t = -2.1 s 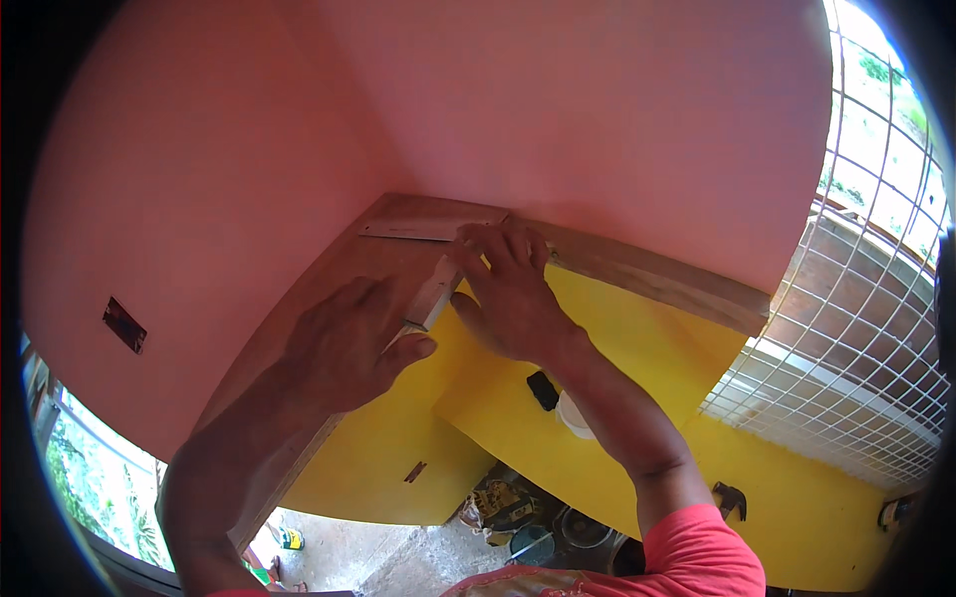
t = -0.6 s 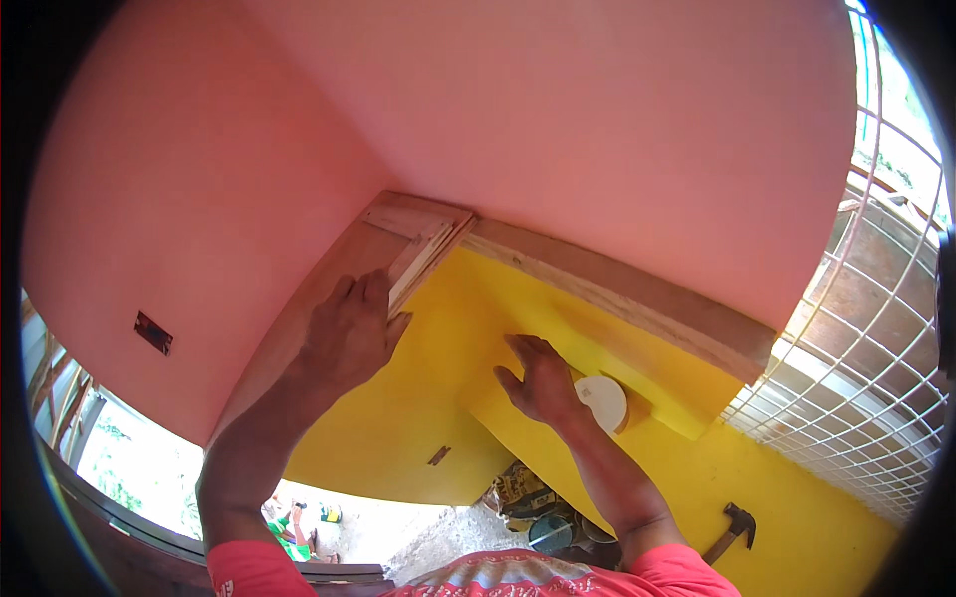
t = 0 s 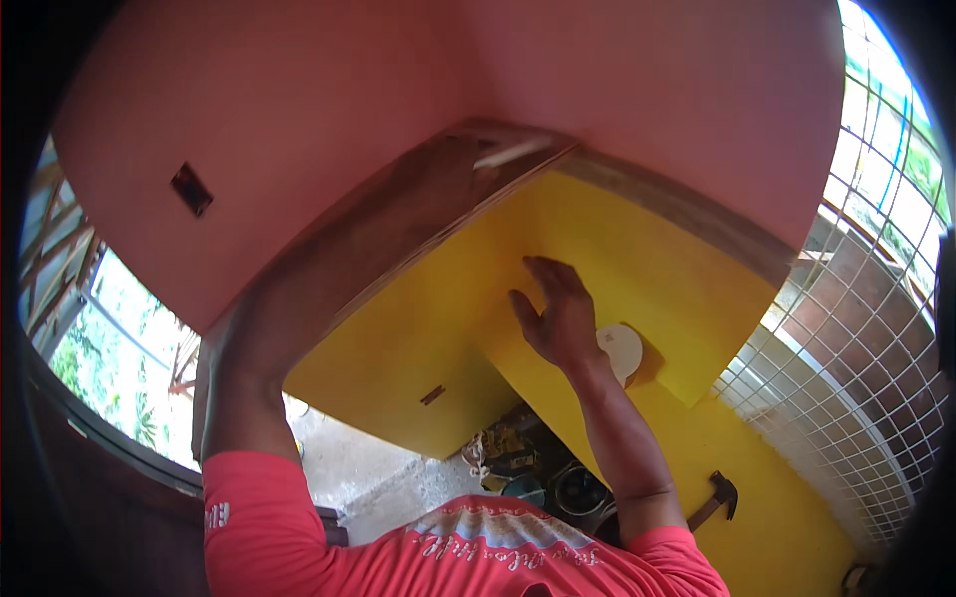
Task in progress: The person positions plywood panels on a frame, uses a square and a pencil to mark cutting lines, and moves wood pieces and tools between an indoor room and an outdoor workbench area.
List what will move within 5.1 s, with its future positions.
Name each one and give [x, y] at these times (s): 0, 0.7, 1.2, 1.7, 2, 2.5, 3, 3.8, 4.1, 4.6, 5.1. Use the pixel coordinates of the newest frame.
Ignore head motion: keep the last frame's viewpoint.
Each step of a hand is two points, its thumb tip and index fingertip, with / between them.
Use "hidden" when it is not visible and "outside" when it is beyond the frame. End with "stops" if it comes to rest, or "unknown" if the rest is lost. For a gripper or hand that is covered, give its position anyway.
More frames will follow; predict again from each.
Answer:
L-shaped try square: [505, 154] [100, 333] [185, 386] [157, 411] [155, 400] [160, 382] [182, 404] [171, 412] [209, 453] [184, 467] [173, 443]
left hand: [496, 170]/[478, 159] [120, 371]/[116, 355] [209, 411]/[211, 394] [203, 415]/[206, 411] [194, 409]/[200, 405] [209, 412]/[207, 399] [207, 403]/[205, 396] [205, 402]/[200, 398] [245, 463]/[248, 465] [224, 478]/[211, 460] [214, 445]/[209, 432]
right hand: [521, 295]/[533, 263] [390, 332]/[370, 301] [395, 313]/[371, 293] [364, 320]/[343, 299] [356, 320]/[336, 297] [409, 263]/[385, 249] [291, 375]/[257, 349] [312, 353]/[285, 328] [350, 334]/[316, 295] [331, 367]/[354, 346] [408, 331]/[418, 336]

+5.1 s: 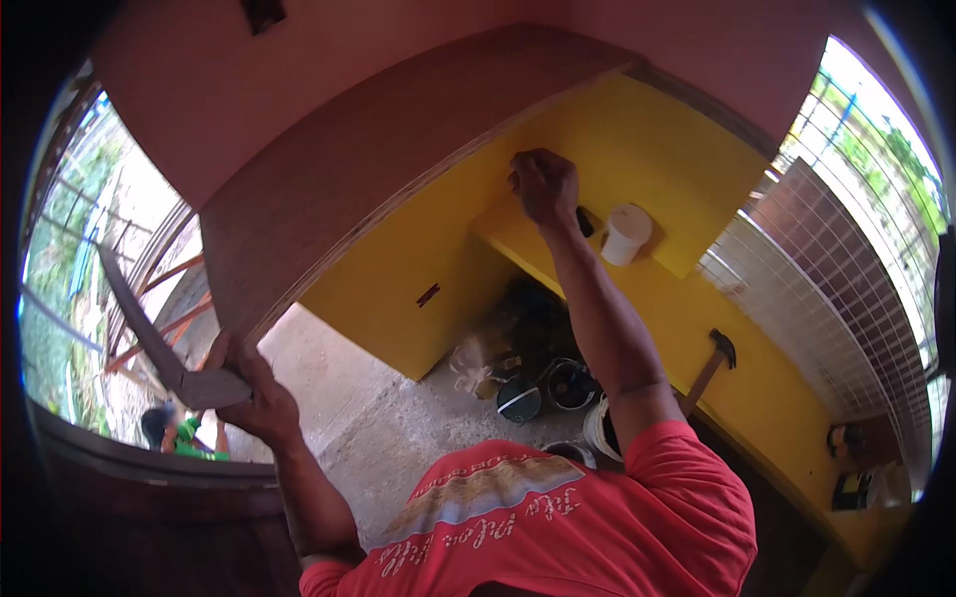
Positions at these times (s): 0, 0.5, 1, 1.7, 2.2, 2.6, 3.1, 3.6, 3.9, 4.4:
L-shaped try square: [167, 367] [168, 353] [177, 351] [165, 408] [310, 485] [354, 562] [338, 513] [356, 529] [358, 530] [351, 535]
left hand: [243, 347]/[227, 332] [242, 344]/[228, 327] [245, 341]/[228, 321] [223, 390]/[203, 369] [324, 504]/[324, 505] [363, 572]/[361, 575] [347, 527]/[345, 529] [363, 542]/[360, 545] stops
right hand: [518, 164]/[515, 175] [548, 412]/[554, 418] [595, 445]/[595, 443] [593, 455]/[590, 457] [524, 467]/[527, 471] [502, 483]/[506, 485] [523, 491]/[526, 492] [518, 512]/[519, 511] [501, 502]/[501, 503] [494, 501]/[496, 500]

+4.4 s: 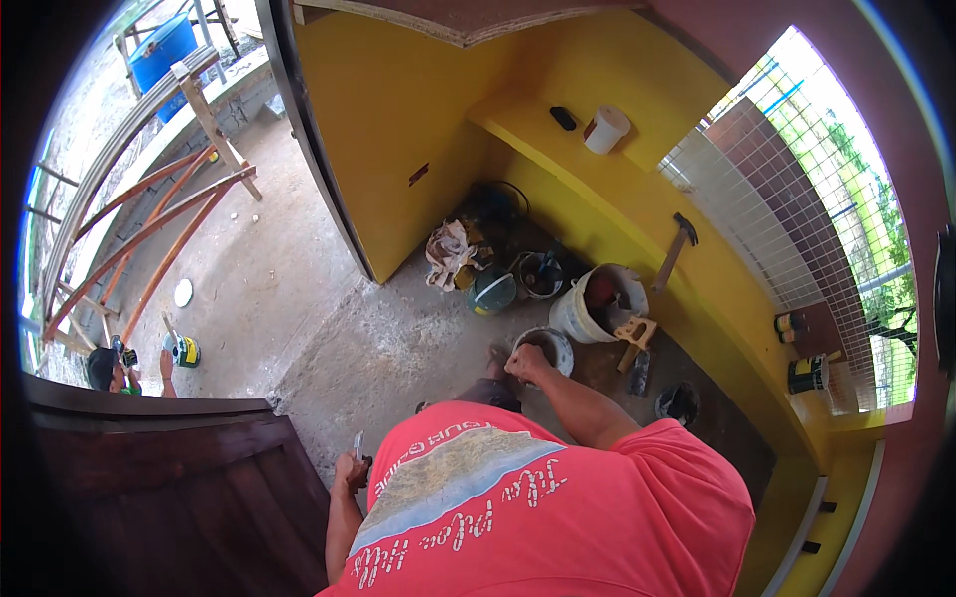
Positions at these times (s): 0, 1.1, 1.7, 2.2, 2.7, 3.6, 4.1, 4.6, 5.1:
L-shaped try square: [358, 445] [367, 430] [417, 423] [457, 453] [418, 475] [463, 462] [462, 462] [457, 459] [454, 475]
left hand: [370, 458]/[367, 463] [378, 447]/[372, 452] [437, 431]/[434, 442] [475, 457]/[470, 463] [428, 473]/[423, 485] [471, 456]/[481, 470] [477, 457]/[476, 473] [475, 462]/[472, 470] [470, 483]/[467, 480]
right hand: [511, 366]/[511, 367] [537, 375]/[540, 369] [540, 297]/[540, 294] [487, 265]/[495, 265] [496, 170]/[505, 150] [493, 334]/[475, 325] [521, 285]/[523, 282] [532, 311]/[531, 305] [515, 319]/[511, 310]

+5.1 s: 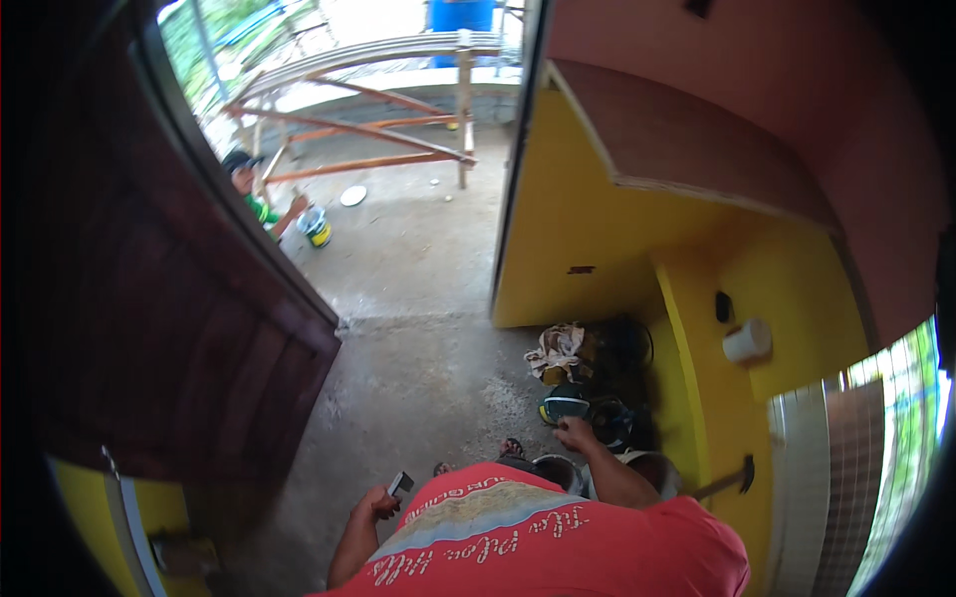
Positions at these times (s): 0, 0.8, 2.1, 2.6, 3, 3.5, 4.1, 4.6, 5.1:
L-shaped try square: [399, 484] [366, 508] [331, 345] [338, 288] [359, 270] [342, 273] hidden hidden hidden
left hand: [402, 499]/[403, 496] [358, 510]/[362, 511] [333, 356]/[336, 353] [328, 298]/[332, 300] [344, 279]/[346, 282] [336, 282]/[338, 283] [356, 270]/[354, 275] [358, 271]/[354, 275] [369, 273]/[365, 276]
right hand: [555, 433]/[560, 424] [564, 228]/[615, 175] [483, 300]/[488, 296] [464, 350]/[469, 354] [450, 326]/[459, 328] [458, 334]/[468, 339] [709, 317]/[713, 307] [593, 248]/[607, 254] [525, 271]/[531, 277]

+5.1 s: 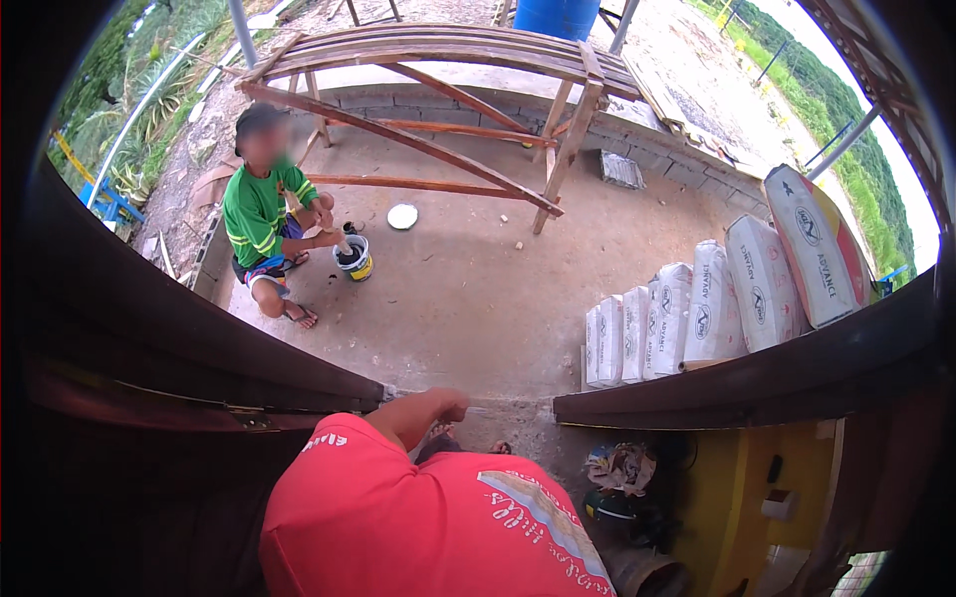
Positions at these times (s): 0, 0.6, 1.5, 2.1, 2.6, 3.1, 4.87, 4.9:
left hand: [454, 419]/[448, 420] [419, 440]/[415, 444] [418, 413]/[414, 411] [470, 415]/[457, 406] [442, 423]/[422, 422] [440, 432]/[437, 424] [503, 580]/[490, 568] [506, 578]/[495, 568]
right hand: [651, 478]/[649, 473] [589, 484]/[585, 485] [565, 507]/[568, 511] [565, 531]/[563, 536] [560, 518]/[562, 522] [542, 531]/[545, 533] [703, 443]/[700, 438] [696, 444]/[693, 440]

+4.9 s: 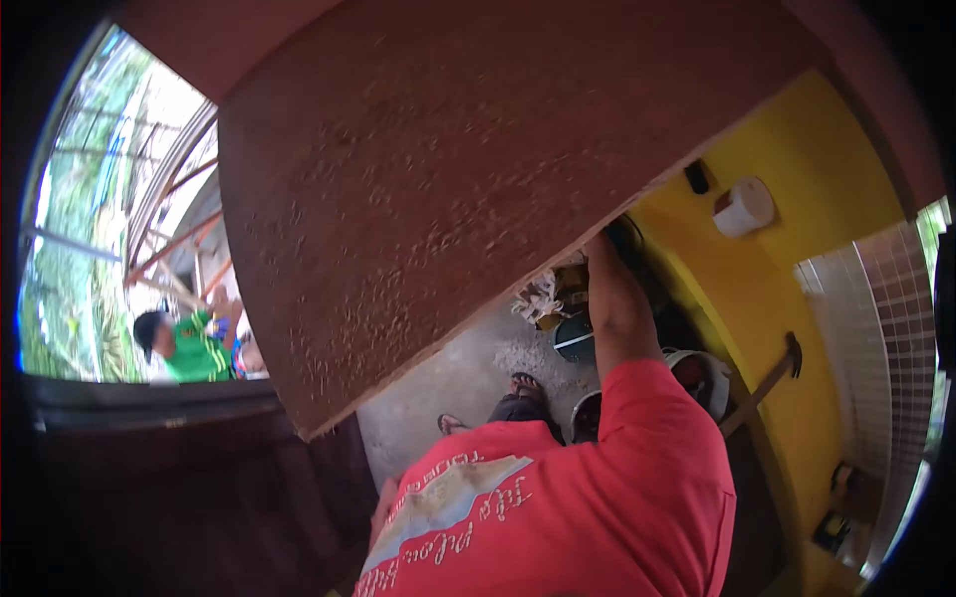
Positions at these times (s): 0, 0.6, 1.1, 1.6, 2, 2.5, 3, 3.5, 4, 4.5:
L-shaped try square: hidden [547, 293] [550, 298] [558, 255] [515, 330] [551, 287] [523, 349] [620, 419] [674, 396] [746, 339]
left hand: [408, 470]/[409, 465] [425, 467]/[416, 459] [432, 478]/[423, 471] [428, 490]/[422, 483] [431, 484]/[423, 479] [446, 487]/[437, 481] [424, 455]/[418, 447] [421, 466]/[419, 455] [426, 470]/[426, 461] [468, 438]/[462, 428]
right hand: [551, 218]/[549, 216] [538, 238]/[538, 237] [540, 238]/[541, 240] [566, 205]/[567, 208] [494, 266]/[495, 270] [536, 232]/[538, 236] [525, 345]/[528, 347] [627, 406]/[621, 413] [702, 392]/[698, 387] [757, 344]/[754, 340]

